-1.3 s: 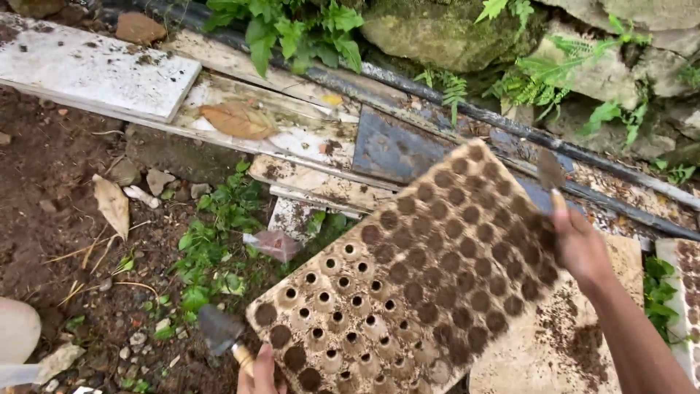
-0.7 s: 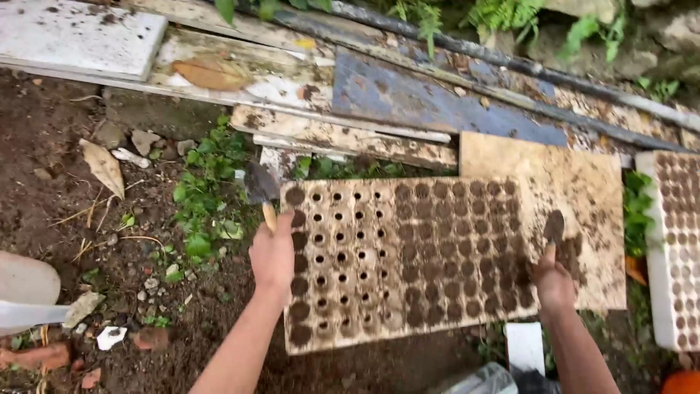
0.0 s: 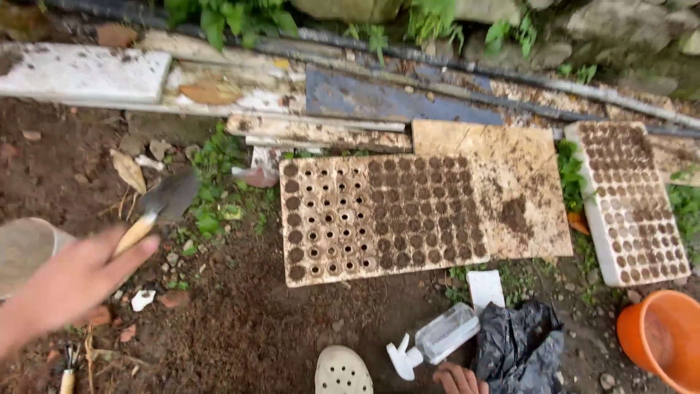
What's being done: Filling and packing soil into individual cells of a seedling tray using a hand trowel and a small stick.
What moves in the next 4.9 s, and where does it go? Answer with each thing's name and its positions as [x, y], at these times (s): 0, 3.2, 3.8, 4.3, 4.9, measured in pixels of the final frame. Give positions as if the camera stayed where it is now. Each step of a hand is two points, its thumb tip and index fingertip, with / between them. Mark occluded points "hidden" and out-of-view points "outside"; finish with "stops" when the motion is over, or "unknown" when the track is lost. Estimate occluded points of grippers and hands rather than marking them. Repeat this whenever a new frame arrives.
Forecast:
wide-blade mini trowel with wooden handle: [153, 213] outside [70, 369] outside outside
clear spray bottle with white trigger: [437, 339] outside [410, 378] [352, 326] [352, 326]
left hand: [149, 246]/[134, 268] outside [60, 384]/outside outside outside
right hand: [439, 374]/[439, 377] outside [441, 383]/[460, 344] unknown

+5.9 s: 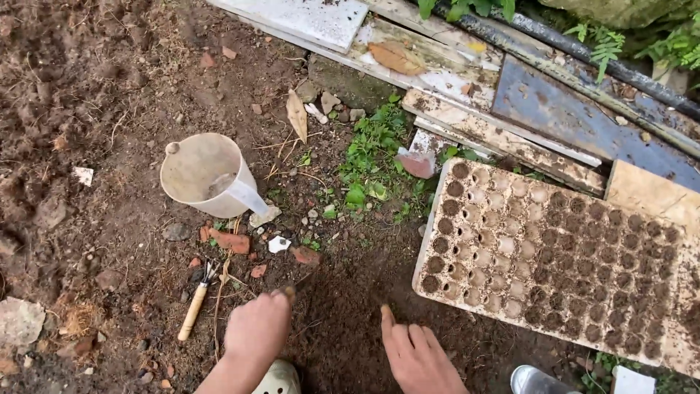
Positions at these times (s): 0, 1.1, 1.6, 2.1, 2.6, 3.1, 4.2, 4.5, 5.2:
wide-blade mini trowel with wooden handle: [293, 289] [310, 318] [299, 316] [299, 328] [299, 341] [307, 337] [307, 328] [325, 325] [332, 329]
narrow-blade mini trowel with wooden handle: [384, 305] [356, 303] [385, 296] [401, 347] [374, 324] [376, 320] [373, 319] [387, 330] [395, 317]
left hand: [282, 300]/[276, 304] [286, 346]/[285, 342] [274, 340]/[274, 345] [281, 357]/[265, 385] [295, 347]/[277, 379] [305, 340]/[296, 367] [297, 336]/[280, 364] [305, 342]/[305, 346] [310, 352]/[308, 356]
right hand: [402, 339]/[383, 310] [389, 325]/[362, 300] [426, 310]/[396, 289] [419, 343]/[410, 338] [400, 337]/[380, 320] [420, 333]/[404, 307] [399, 332]/[385, 318] [414, 344]/[392, 323] [420, 332]/[406, 314]

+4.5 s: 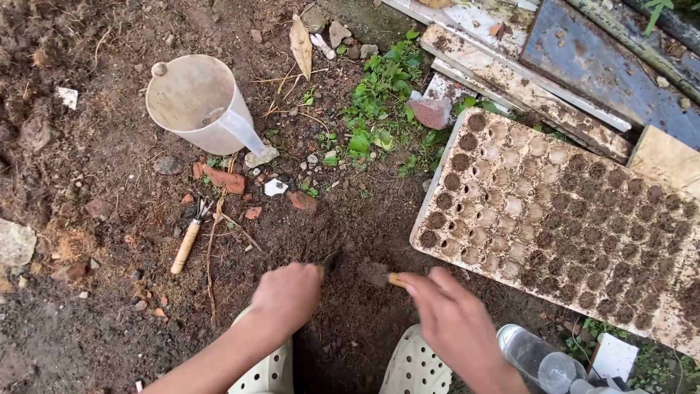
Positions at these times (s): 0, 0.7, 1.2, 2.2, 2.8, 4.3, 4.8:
wide-blade mini trowel with wooden handle: [324, 268] [331, 273] [302, 233] [319, 221] [327, 261] [312, 264] [316, 270]
narrow-blade mini trowel with wooden handle: [388, 277] [398, 265] [397, 228] [402, 230] [392, 259] [397, 268] [389, 269]
left hand: [302, 283]/[302, 287] [307, 293]/[305, 296] [284, 259]/[281, 257] [300, 247]/[296, 241] [300, 283]/[304, 269] [294, 283]/[285, 283] [295, 290]/[294, 293]
right hand: [415, 293]/[395, 270] [423, 281]/[409, 263] [430, 248]/[399, 225] [426, 265]/[411, 227] [436, 293]/[399, 254] [448, 306]/[407, 263] [436, 299]/[398, 259]

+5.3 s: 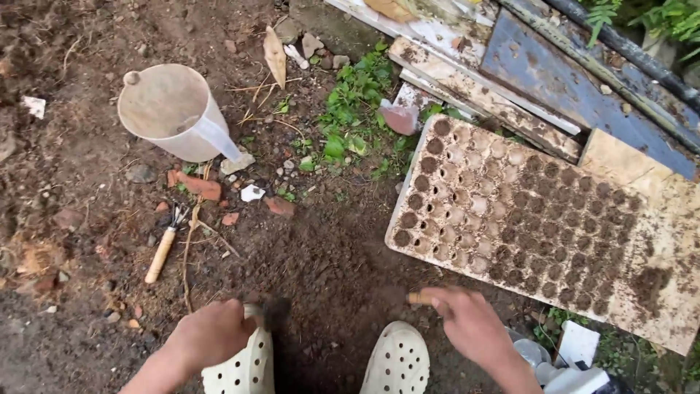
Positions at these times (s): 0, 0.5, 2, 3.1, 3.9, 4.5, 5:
wide-blade mini trowel with wooden handle: [266, 312] [286, 322] [295, 273] hidden [296, 253] [320, 263] [318, 261]
narrow-blade mini trowel with wooden handle: [407, 298] [367, 313] [364, 256] [345, 300] [357, 268] [385, 256] [399, 238]
left hand: [250, 321]/[230, 337] [274, 319]/[257, 334] [283, 279]/[254, 314] [293, 269]/[288, 275] [274, 266]/[264, 275] [301, 274]/[297, 278] [296, 271]/[286, 279]
right hand: [437, 304]/[414, 292] [397, 299]/[382, 304] [395, 276]/[374, 253] [375, 305]/[367, 301] [388, 283]/[369, 270] [415, 282]/[391, 254] [426, 258]/[410, 237]

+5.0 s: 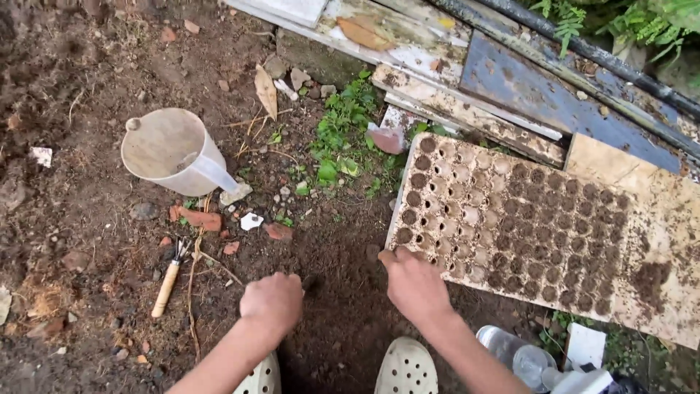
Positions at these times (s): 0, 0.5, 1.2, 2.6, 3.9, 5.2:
wide-blade mini trowel with wooden handle: [305, 286] [280, 274] [281, 276] [270, 277] [278, 272] [287, 274]
narrow-blade mini trowel with wooden handle: [380, 255] [386, 254] [390, 267] [373, 247] [410, 224] [375, 267]
left hand: [283, 297]/[274, 306] [262, 275]/[252, 286] [271, 278]/[253, 297] [261, 280]/[241, 313] [268, 280]/[251, 304] [283, 281]/[260, 314]
right hand: [407, 273]/[390, 254] [418, 266]/[397, 248] [418, 282]/[406, 263] [395, 264]/[386, 246] [436, 246]/[417, 218] [403, 283]/[393, 268]

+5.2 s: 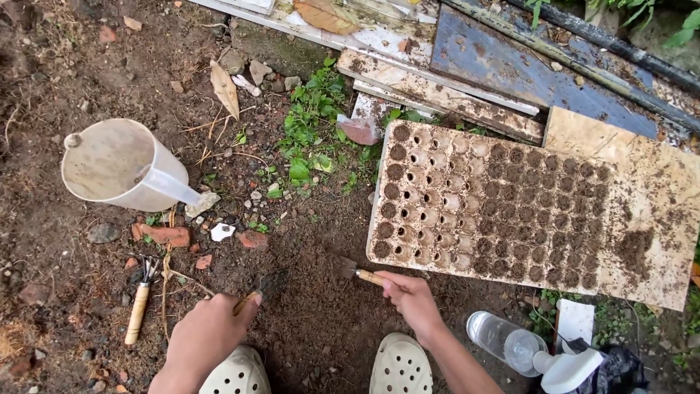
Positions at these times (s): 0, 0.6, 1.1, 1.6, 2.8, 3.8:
wide-blade mini trowel with wooden handle: [260, 292] [260, 293] [263, 289] [269, 292] [276, 295] [280, 298]
narrow-blade mini trowel with wooden handle: [357, 271] [347, 269] [372, 280] [443, 276] [438, 271] [448, 266]
left hand: [256, 300]/[234, 339] [254, 302]/[234, 342] [257, 299]/[235, 338] [266, 299]/[251, 326] [270, 301]/[253, 336] [272, 306]/[256, 334]
right hand: [387, 285]/[375, 271] [377, 282]/[367, 268] [404, 297]/[392, 281] [480, 296]/[466, 281] [461, 280]/[452, 269] [476, 278]/[471, 267]

